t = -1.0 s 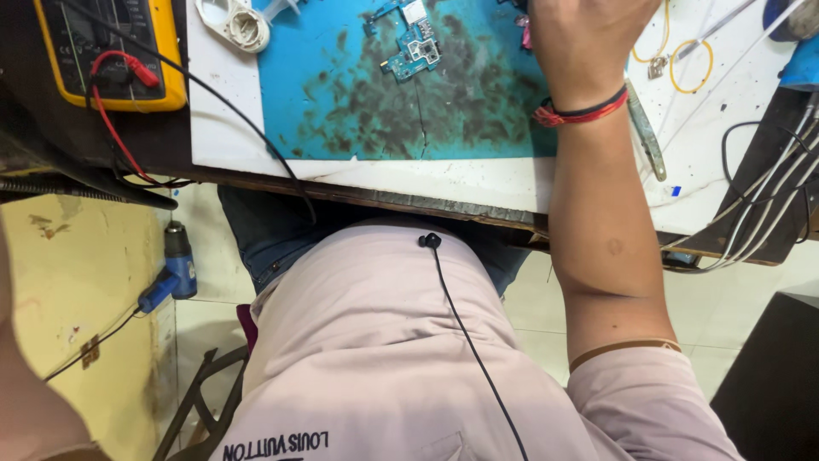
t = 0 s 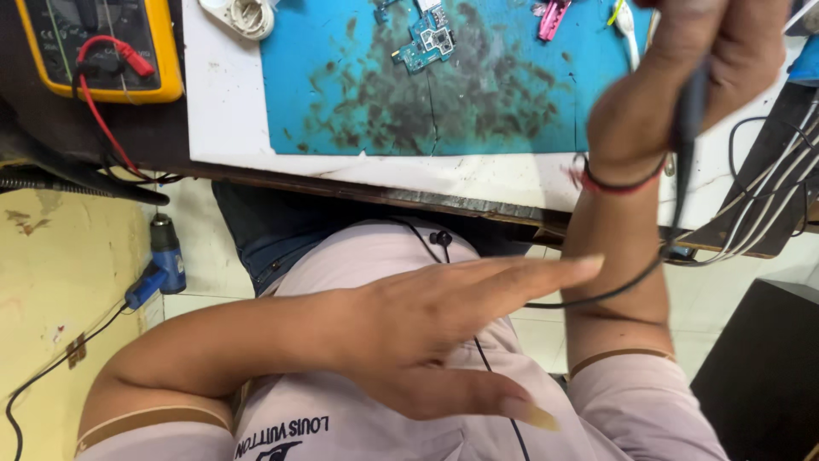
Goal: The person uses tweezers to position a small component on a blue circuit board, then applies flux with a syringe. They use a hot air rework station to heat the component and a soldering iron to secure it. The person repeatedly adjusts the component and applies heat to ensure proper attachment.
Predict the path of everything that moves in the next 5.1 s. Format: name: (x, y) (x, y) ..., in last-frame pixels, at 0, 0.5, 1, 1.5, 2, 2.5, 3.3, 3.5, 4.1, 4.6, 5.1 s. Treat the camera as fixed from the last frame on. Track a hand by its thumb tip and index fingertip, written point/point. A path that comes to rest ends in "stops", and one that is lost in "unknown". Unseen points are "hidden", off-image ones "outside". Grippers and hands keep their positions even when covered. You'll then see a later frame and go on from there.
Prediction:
soldering iron with dark grey handle: (695, 83) (507, 153) (499, 150) (499, 150) (501, 147) (499, 147) (494, 149) stops
left hand: (512, 399)/(569, 265) (391, 98)/(383, 91) (398, 100)/(396, 84) stops
right hand: outside (464, 116)/(482, 104) (456, 116)/(473, 107) (458, 116)/(474, 106) (458, 114)/(475, 105) (457, 115)/(473, 105) (452, 118)/(468, 110) stops

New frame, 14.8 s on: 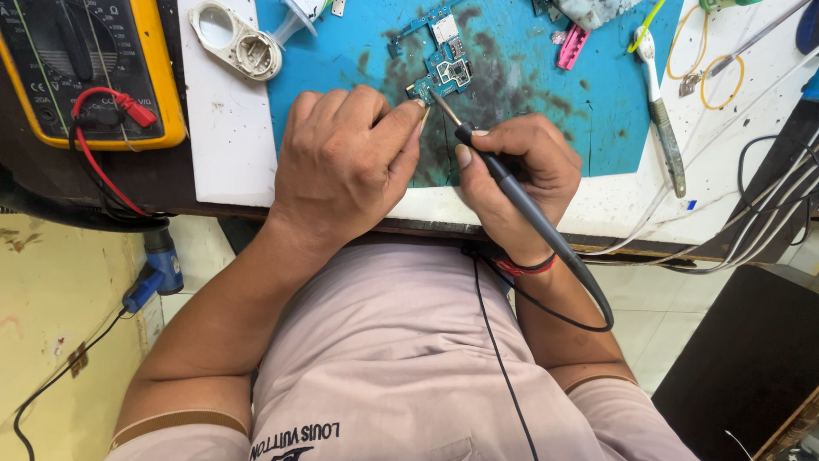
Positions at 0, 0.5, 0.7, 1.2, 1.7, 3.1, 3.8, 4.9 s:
right hand: (464, 148)/(479, 141) (461, 150)/(476, 140) (462, 149)/(476, 141) (464, 148)/(476, 139) (462, 149)/(476, 141) (464, 149)/(478, 140) (464, 149)/(478, 141) (480, 149)/(499, 140)

